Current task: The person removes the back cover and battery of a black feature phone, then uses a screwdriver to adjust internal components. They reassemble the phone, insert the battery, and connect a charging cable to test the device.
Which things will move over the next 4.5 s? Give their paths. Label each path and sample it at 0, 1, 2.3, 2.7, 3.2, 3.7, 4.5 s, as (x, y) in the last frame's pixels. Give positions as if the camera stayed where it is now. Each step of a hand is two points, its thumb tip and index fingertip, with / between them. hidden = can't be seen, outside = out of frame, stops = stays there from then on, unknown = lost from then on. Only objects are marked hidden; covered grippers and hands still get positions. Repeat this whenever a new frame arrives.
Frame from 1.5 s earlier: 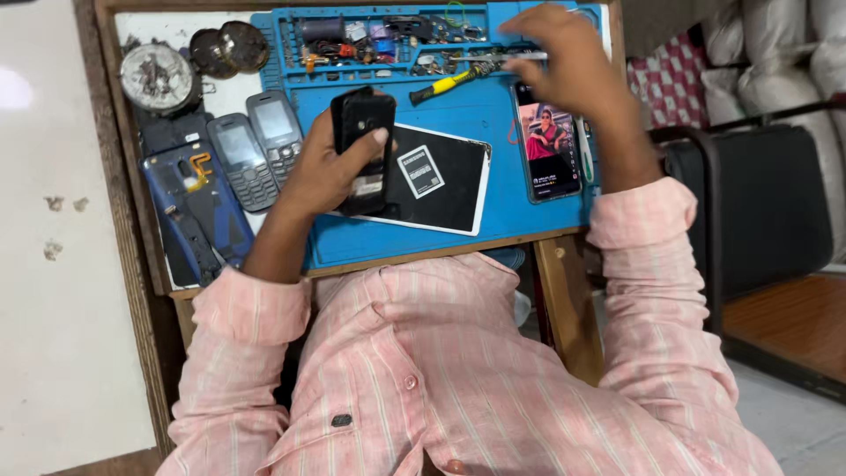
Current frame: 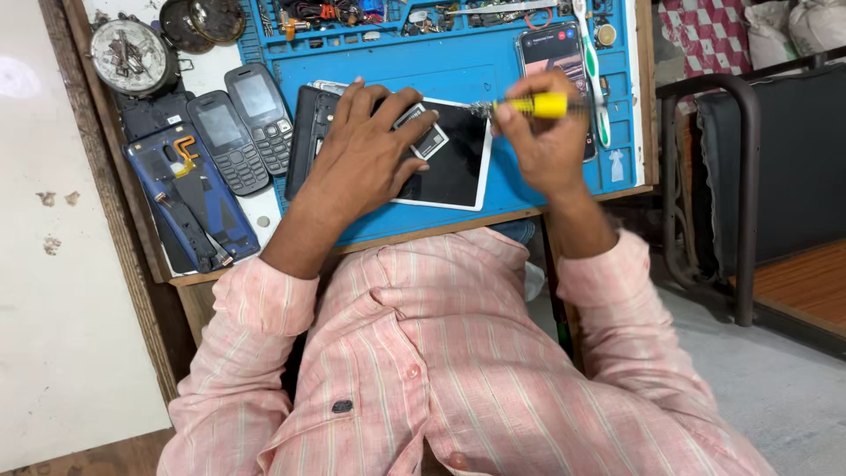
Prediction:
Samsung phone battery: (424, 134) (420, 128) (439, 160) (435, 149) (437, 162) stops
yellow and black screwdriver: (535, 104) (518, 159) (539, 175) (516, 205) (502, 218) (492, 226) (494, 223)
left hand: (422, 168)/(432, 114) (430, 152)/(408, 102) (440, 164)/(446, 146) (449, 157)/(448, 138) (445, 170)/(456, 140) (452, 167)/(448, 140) (452, 167)/(453, 133)
right hand: (502, 106)/(518, 96) (481, 145)/(487, 137) (497, 157)/(505, 143) (482, 188)/(480, 175) (467, 200)/(468, 184) (459, 205)/(457, 196) (460, 203)/(459, 192)

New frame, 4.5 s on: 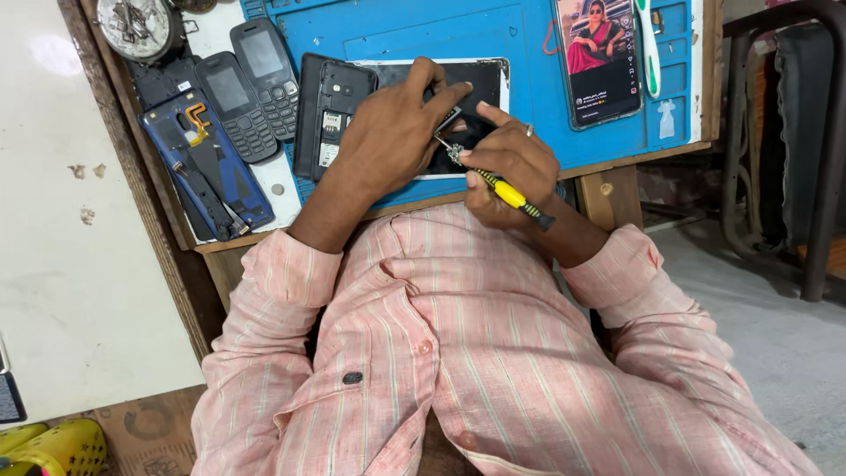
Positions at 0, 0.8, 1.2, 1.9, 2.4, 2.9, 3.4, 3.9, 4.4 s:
left hand: (463, 126)/(464, 86) (459, 123)/(463, 83) (445, 121)/(461, 81) stops

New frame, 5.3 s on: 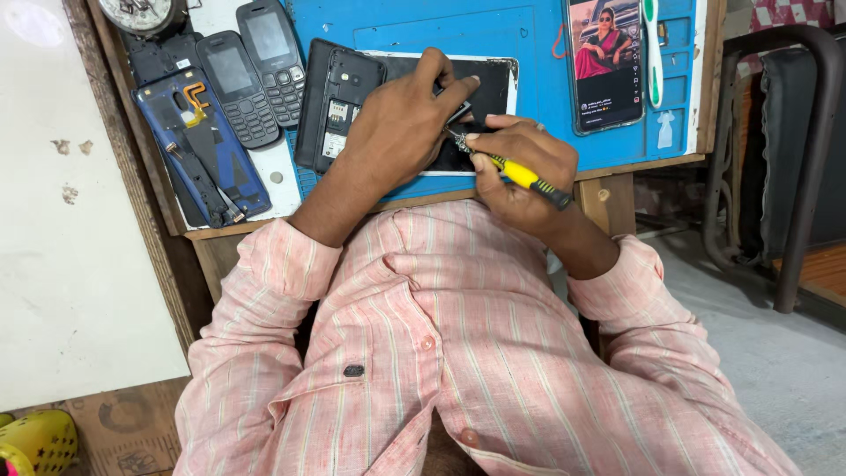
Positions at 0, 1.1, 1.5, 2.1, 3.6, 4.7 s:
Samsung phone battery: (459, 114) (456, 110) (459, 114) (459, 111) (458, 112) (437, 103)
yellow and black screwdriver: (516, 172) (512, 176) (520, 172) (513, 177) (522, 171) (454, 32)
right hand: (477, 154)/(475, 145) (476, 156)/(478, 144) (477, 153)/(480, 139) (472, 155)/(476, 143) (487, 150)/(484, 141) (483, 41)/(496, 9)

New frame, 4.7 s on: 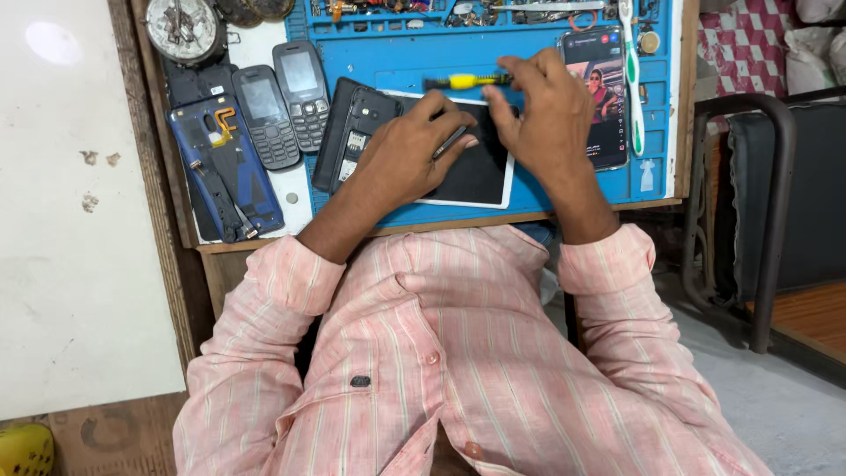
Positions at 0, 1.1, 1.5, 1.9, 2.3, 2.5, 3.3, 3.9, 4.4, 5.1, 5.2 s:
black feature phone: (362, 138) (377, 133) (364, 141) (352, 133) (375, 121) (397, 124) (437, 102) (450, 109) (456, 121) (471, 129) (472, 129)
Samsung phone battery: (449, 140) (580, 115) (558, 116) (552, 119) (530, 129) (523, 128) (474, 122) (463, 131) (460, 139) (466, 149) (467, 148)
yellow and black screwdriver: (465, 82) (467, 61) stops
left hand: (472, 145)/(470, 127) (423, 163)/(378, 75) (400, 173)/(351, 92) (381, 158)/(346, 85) (402, 150)/(360, 72) (437, 143)/(401, 79) (461, 154)/(417, 61) (462, 155)/(433, 67) (464, 145)/(453, 75) (476, 161)/(458, 83) (476, 161)/(459, 81)
right hand: (489, 90)/(502, 65) (573, 124)/(578, 105) (550, 125)/(559, 107) (543, 124)/(553, 110) (523, 136)/(527, 121) (520, 138)/(533, 101) (481, 150)/(473, 123) (469, 163)/(473, 127) (467, 155)/(490, 73) (336, 179)/(332, 170) (338, 180)/(333, 169)

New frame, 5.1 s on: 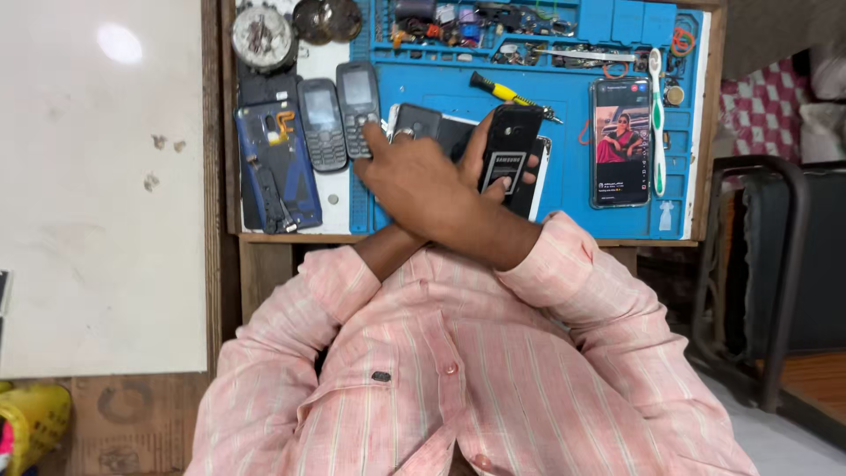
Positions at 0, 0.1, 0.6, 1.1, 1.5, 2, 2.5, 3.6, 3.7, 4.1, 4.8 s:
black feature phone: (509, 156) (510, 155) (520, 133) (517, 120) (484, 154) (502, 158) (480, 147) (499, 157) (501, 156) (507, 161) (515, 171)
Samsung phone battery: (504, 172) (505, 171) (520, 160) (502, 163) (486, 166) (500, 173) hidden hidden hidden hidden hidden
black phone back cover: (430, 130) (430, 130) (441, 145) (452, 160) (573, 187) (541, 125) (498, 151) (498, 157) (499, 156) (505, 161) (513, 171)
left hand: (511, 184)/(504, 113) (512, 184)/(505, 110) (513, 200)/(525, 157) (510, 194)/(522, 152) (494, 177)/(476, 100) (517, 189)/(492, 105) (491, 159)/(488, 101) (496, 150)/(499, 108) (494, 150)/(499, 108) (502, 158)/(511, 110) (515, 171)/(529, 116)
right hand: (382, 184)/(380, 175) (384, 184)/(381, 174) (400, 199)/(396, 115) (442, 198)/(435, 136) (603, 165)/(608, 125) (540, 119)/(539, 106) (510, 152)/(516, 123) (496, 214)/(505, 142) (496, 215)/(506, 143) (550, 141)/(552, 108) (536, 135)/(533, 135)

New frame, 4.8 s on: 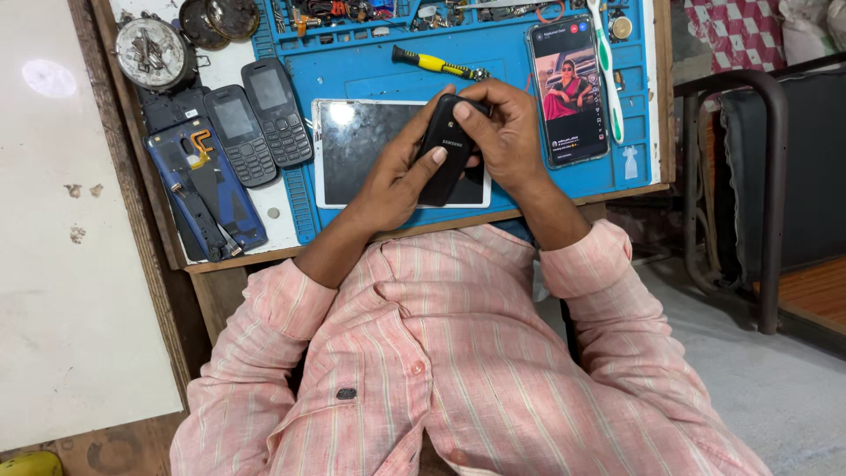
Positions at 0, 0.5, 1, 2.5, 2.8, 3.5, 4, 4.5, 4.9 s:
black feature phone: (446, 149) (453, 156) (431, 142) (445, 114) (446, 121) (446, 105) (452, 106) (450, 101) (447, 108)
left hand: (443, 151)/(447, 89) (445, 155)/(450, 99) (407, 125)/(429, 96) (431, 144)/(419, 104) (436, 148)/(427, 104) (442, 148)/(433, 100) (441, 149)/(437, 96) (455, 167)/(408, 80) (457, 173)/(402, 74)
right hand: (459, 107)/(457, 108) (443, 115)/(464, 121) (464, 110)/(458, 126) (477, 140)/(468, 128) (485, 142)/(463, 86) (479, 137)/(453, 100) (478, 137)/(460, 101) (473, 133)/(456, 99) (471, 136)/(452, 104)

